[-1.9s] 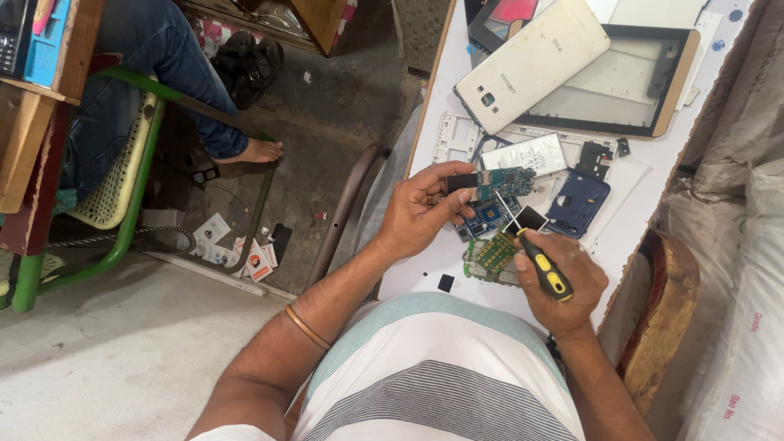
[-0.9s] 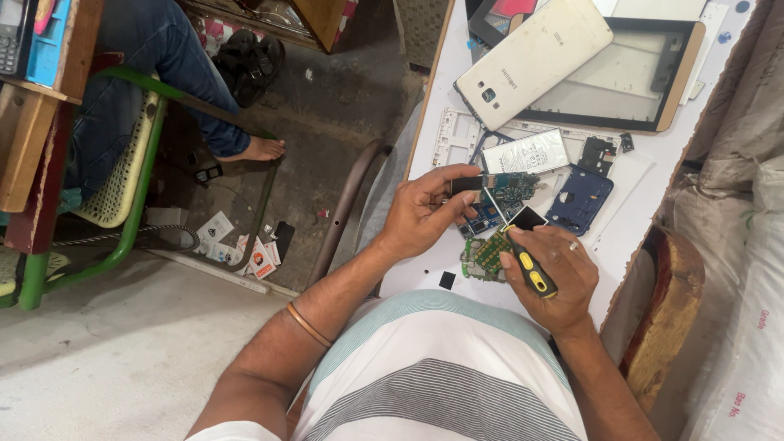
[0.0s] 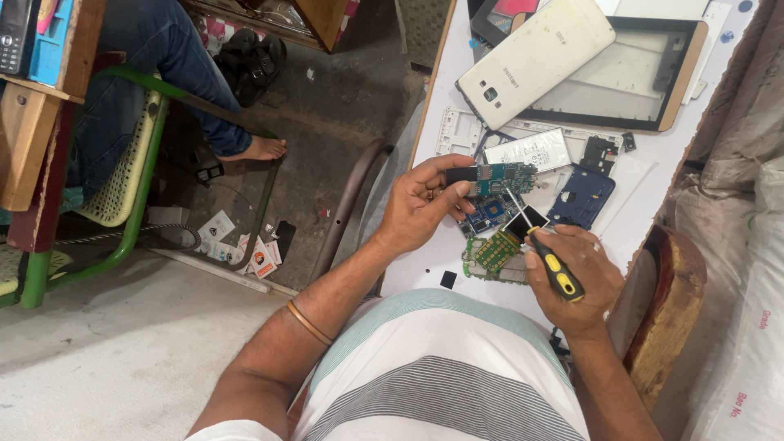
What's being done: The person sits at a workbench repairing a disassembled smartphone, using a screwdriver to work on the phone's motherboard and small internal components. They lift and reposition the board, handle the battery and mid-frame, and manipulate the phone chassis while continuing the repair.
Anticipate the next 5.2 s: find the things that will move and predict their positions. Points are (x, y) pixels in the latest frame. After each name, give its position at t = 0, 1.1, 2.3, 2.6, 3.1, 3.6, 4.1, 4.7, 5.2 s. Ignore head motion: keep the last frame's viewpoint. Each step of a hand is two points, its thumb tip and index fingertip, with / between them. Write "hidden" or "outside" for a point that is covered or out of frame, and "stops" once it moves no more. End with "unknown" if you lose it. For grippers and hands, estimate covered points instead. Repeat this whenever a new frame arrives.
yellow and black screwdriver: (549, 257) (561, 236) (554, 237) (554, 236) (550, 233) (574, 232) (560, 234) (562, 234) (560, 250)
small teal circuit board: (494, 179) (498, 212) (498, 220) (498, 219) (499, 215) (502, 199) (500, 213) (502, 213) (499, 185)
left hand: (463, 187)/(471, 163) (467, 207)/(480, 185) (464, 194)/(486, 194) (469, 207)/(487, 195) (470, 210)/(484, 193) (469, 198)/(482, 178) (470, 203)/(487, 190) (473, 208)/(487, 193) (469, 189)/(478, 168)
right hand: (532, 251)/(543, 235) (514, 252)/(548, 221) (515, 247)/(540, 223) (514, 245)/(537, 223) (511, 242)/(536, 219) (533, 236)/(563, 216) (516, 243)/(547, 219) (520, 239)/(551, 218) (531, 249)/(552, 228)

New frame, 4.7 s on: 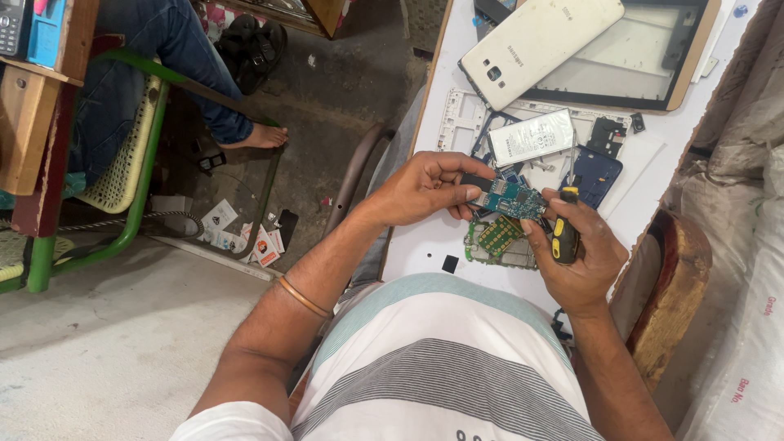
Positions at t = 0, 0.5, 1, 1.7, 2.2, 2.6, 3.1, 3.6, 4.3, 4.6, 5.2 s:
yellow and black screwdriver: (567, 218) (564, 234) (548, 246) (560, 239) (557, 237) (563, 233) (562, 234) (562, 236) (565, 242) stops
small teal circuit board: (506, 197) (503, 169) (503, 167) (505, 172) (505, 172) stops
left hand: (477, 192)/(491, 178) (473, 173)/(483, 153) stops
right hand: (525, 224)/(557, 202) (536, 234)/(557, 211) (529, 240)/(534, 218) (544, 234)/(549, 214) (541, 232)/(544, 211) (546, 227)/(548, 208) (545, 229)/(549, 208) (544, 228)/(549, 209) (549, 234)/(551, 217) (551, 234)/(554, 216) (551, 230)/(555, 212)

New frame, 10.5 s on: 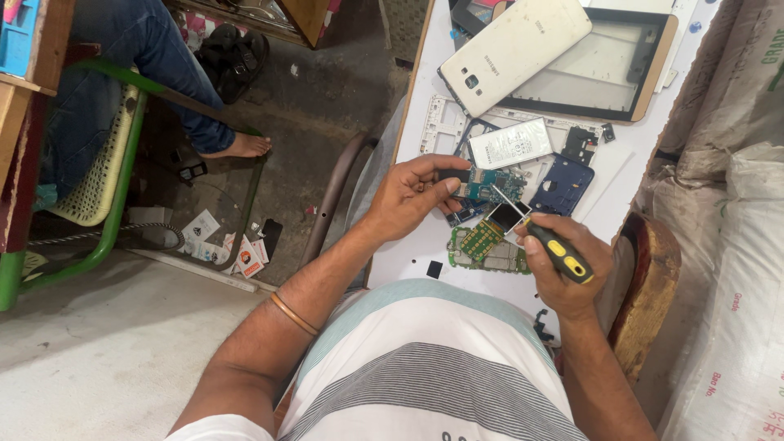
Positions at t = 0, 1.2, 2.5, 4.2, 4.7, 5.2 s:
yellow and black screwdriver: (550, 241) (511, 254) (540, 194) (571, 221) (594, 215) (657, 101)
small teal circuit board: (485, 185) (487, 189) (504, 218) (539, 218) (568, 200) (618, 87)
left hand: (454, 184)/(465, 167) (454, 186)/(466, 169) (479, 200)/(493, 189) unknown
right hand: (530, 236)/(536, 217) (489, 243)/(494, 230) (517, 190)/(522, 167) (545, 229)/(558, 202) (564, 213)/(584, 190) (610, 109)/(646, 81)

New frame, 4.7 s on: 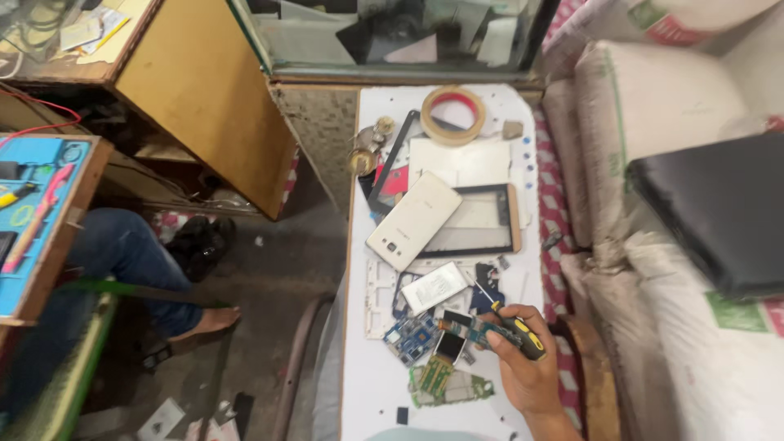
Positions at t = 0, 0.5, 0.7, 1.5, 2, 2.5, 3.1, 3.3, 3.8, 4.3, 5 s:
yellow and black screwdriver: (519, 328) (527, 234) (522, 244) (509, 230) (435, 209) (439, 202) (446, 190) (461, 184) (521, 288) (511, 314) (518, 303)
small teal circuit board: (480, 328) (480, 243) (474, 254) (459, 257) (469, 267) stops
white Samsung phone back cover: (414, 220) (414, 220) (414, 220) (375, 190) (368, 326) (435, 346) stops
black phone mid-frame with motherboard: hidden hidden hidden (417, 220) (408, 231) (409, 227) (409, 213) (416, 220) (449, 304) (439, 306) (454, 323)
right hand: (496, 333)/(505, 308) (498, 244)/(515, 221) (488, 252)/(508, 227) (477, 237)/(489, 216) (456, 229)/(422, 205) (450, 230)/(428, 195) (442, 224)/(436, 190) (444, 215)/(449, 187) (494, 315)/(518, 289) (488, 336)/(508, 317) (499, 327)/(519, 313)

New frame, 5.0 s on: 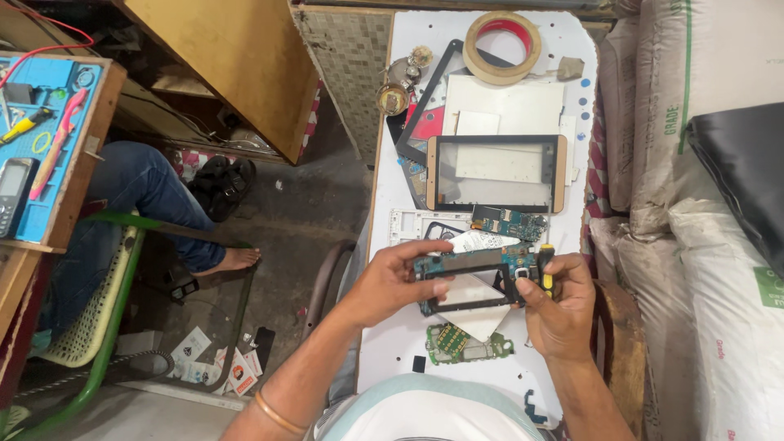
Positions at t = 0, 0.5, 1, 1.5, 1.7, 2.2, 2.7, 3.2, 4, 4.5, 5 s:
yellow and black screwdriver: (546, 262) (540, 270) (541, 270) (559, 273) (569, 275) (561, 268) (554, 264) (567, 271) (579, 269) (584, 275) (561, 272)
white Samsung phone back cover: (470, 305) (470, 305) (470, 305) (470, 305) (470, 305) (470, 305) (470, 305) (470, 305) (457, 301) (461, 284) (460, 290)
black phone mid-frame with motherboard: (475, 278) (469, 284) (467, 279) (477, 285) (513, 333) (478, 248) (485, 246) (498, 251) (515, 241) (522, 242) (492, 253)
left hand: (442, 286)/(450, 250) (423, 288)/(427, 256) (441, 313)/(413, 242) (454, 338)/(434, 277) (460, 316)/(452, 279) (416, 239)/(422, 236) (429, 253)/(425, 214) (439, 270)/(431, 221) (439, 343)/(449, 266) (464, 323)/(446, 256) (449, 299)/(414, 229)
right hand: (522, 285)/(546, 272) (518, 295)/(538, 280) (525, 291)/(537, 273) (533, 294)/(561, 272) (540, 300)/(569, 277) (563, 290)/(565, 269) (540, 282)/(551, 269) (551, 276)/(565, 267) (566, 271)/(581, 263) (573, 272)/(588, 268) (547, 276)/(559, 267)

